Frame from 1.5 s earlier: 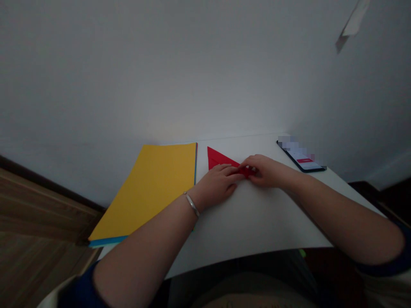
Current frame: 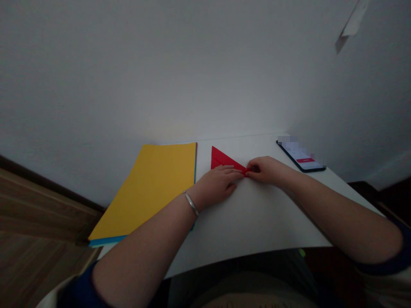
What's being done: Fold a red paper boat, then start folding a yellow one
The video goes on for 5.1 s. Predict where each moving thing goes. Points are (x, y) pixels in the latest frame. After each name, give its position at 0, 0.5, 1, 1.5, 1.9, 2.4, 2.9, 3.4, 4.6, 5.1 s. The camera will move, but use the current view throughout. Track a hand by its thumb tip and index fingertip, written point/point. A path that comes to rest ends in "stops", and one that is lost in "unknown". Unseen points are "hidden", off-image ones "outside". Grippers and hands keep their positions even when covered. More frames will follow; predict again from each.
red folded paper: (225, 163) (226, 162) (226, 163) (225, 163) (226, 163) (227, 163) (226, 163) (225, 164) (229, 161) (229, 152)
left hand: (235, 185)/(245, 177) (238, 185)/(246, 177) (237, 185)/(245, 178) (236, 184)/(242, 179) (236, 184)/(243, 179) (236, 185)/(244, 178) (235, 185)/(242, 179) (233, 186)/(239, 181) (231, 181)/(239, 167) (235, 168)/(218, 139)
right hand: (247, 174)/(248, 176) (247, 176)/(250, 174) (249, 176)/(251, 174) (253, 176)/(255, 175) (248, 174)/(256, 174) (247, 174)/(255, 173) (252, 176)/(258, 174) (255, 178)/(253, 175) (244, 171)/(243, 166) (238, 176)/(233, 168)

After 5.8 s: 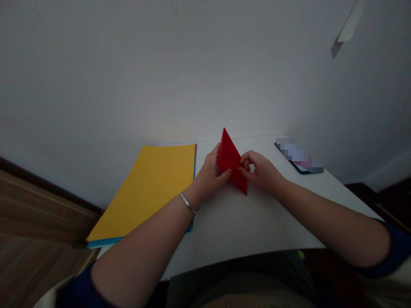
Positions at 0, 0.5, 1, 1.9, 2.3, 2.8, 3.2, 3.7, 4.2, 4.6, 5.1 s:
red folded paper: (231, 161) (235, 167) (233, 171) (234, 173) stops
left hand: (229, 170)/(221, 142) (222, 173)/(230, 150) (214, 172)/(222, 161) (214, 172)/(222, 163) (215, 174)/(221, 164) (215, 171)/(220, 164) (215, 173)/(221, 167) (220, 176)/(219, 174) (224, 178)/(224, 170) (228, 179)/(227, 166) (229, 178)/(227, 163)
right hand: (241, 169)/(240, 164) (246, 162)/(246, 162) (252, 167)/(250, 168) (250, 168)/(249, 171) (250, 168)/(247, 171) (246, 173)/(243, 175) (248, 173)/(244, 178) (249, 171)/(244, 174) (244, 183)/(234, 171) (241, 178)/(231, 169) (241, 179)/(230, 164)

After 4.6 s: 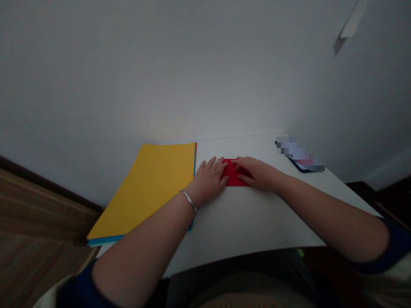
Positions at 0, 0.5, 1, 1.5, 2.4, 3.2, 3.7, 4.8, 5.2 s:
red folded paper: (234, 172) (234, 172) (232, 172) (232, 172) (233, 171) (240, 165) (240, 165) (234, 171) (235, 170)
left hand: (227, 177)/(226, 164) (228, 176)/(226, 161) (224, 177)/(222, 162) (218, 175)/(221, 162) (226, 177)/(221, 161) (233, 185)/(228, 167) (235, 186)/(228, 168) (226, 176)/(221, 162) (229, 179)/(223, 168)
right hand: (240, 176)/(230, 167) (240, 177)/(229, 162) (242, 178)/(237, 163) (241, 178)/(238, 163) (235, 184)/(239, 159) (239, 172)/(247, 155) (241, 171)/(250, 153) (241, 175)/(241, 159) (245, 169)/(249, 163)

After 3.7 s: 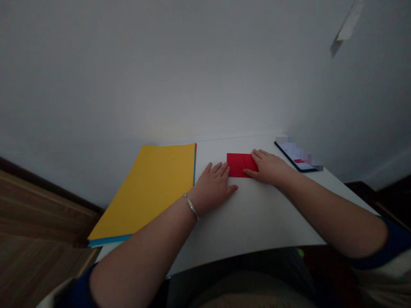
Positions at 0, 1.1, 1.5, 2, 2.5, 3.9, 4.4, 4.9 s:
red folded paper: (241, 165) (235, 171) (236, 171) (234, 170) (231, 171) (235, 171) stops
left hand: (237, 185)/(230, 168) (227, 176)/(223, 162) (231, 179)/(225, 168) (227, 178)/(227, 178) (221, 172)/(220, 174) (217, 169)/(212, 172) (224, 172)/(221, 175) (227, 172)/(224, 169)
right hand: (242, 171)/(251, 154) (242, 175)/(242, 160) (246, 169)/(250, 163) (251, 168)/(250, 168) (245, 176)/(242, 169) (249, 166)/(250, 171) (245, 173)/(243, 176) (242, 172)/(244, 172)

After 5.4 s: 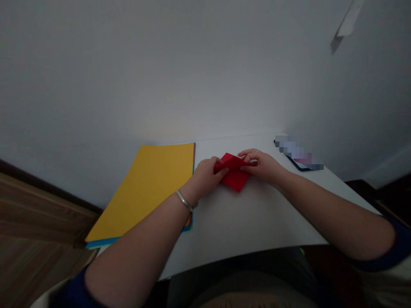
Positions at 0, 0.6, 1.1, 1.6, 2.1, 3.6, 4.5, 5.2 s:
red folded paper: (234, 172) (235, 175) (237, 169) (236, 174) (238, 173) (242, 166) (238, 173) (232, 180)
left hand: (226, 170)/(224, 168) (229, 170)/(226, 164) (231, 168)/(230, 169) (227, 164)/(228, 165) (228, 166)/(227, 159) (221, 165)/(219, 168) (222, 160)/(226, 161) (224, 162)/(226, 152)
right hand: (241, 169)/(246, 168) (238, 167)/(242, 170) (239, 160)/(238, 167) (239, 163)/(239, 169) (239, 160)/(246, 164) (246, 154)/(252, 157) (241, 160)/(247, 158) (233, 165)/(236, 160)

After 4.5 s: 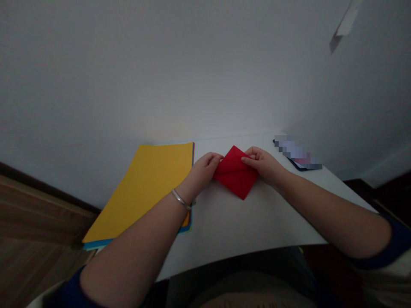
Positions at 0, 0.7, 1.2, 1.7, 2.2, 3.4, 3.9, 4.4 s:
red folded paper: (237, 172) (231, 179) (229, 178) (228, 178) (228, 176) (235, 179) (235, 174) (234, 172)
left hand: (221, 159)/(224, 160) (222, 161)/(224, 152) (219, 159)/(224, 151) (223, 164)/(226, 153) (221, 162)/(224, 152) (226, 172)/(228, 162) (238, 185)/(236, 168) (237, 184)/(235, 168)
right hand: (239, 160)/(245, 158) (232, 164)/(234, 159) (233, 167)/(238, 167) (235, 164)/(242, 169) (239, 158)/(244, 168) (244, 165)/(247, 169) (242, 166)/(241, 168) (239, 169)/(234, 171)

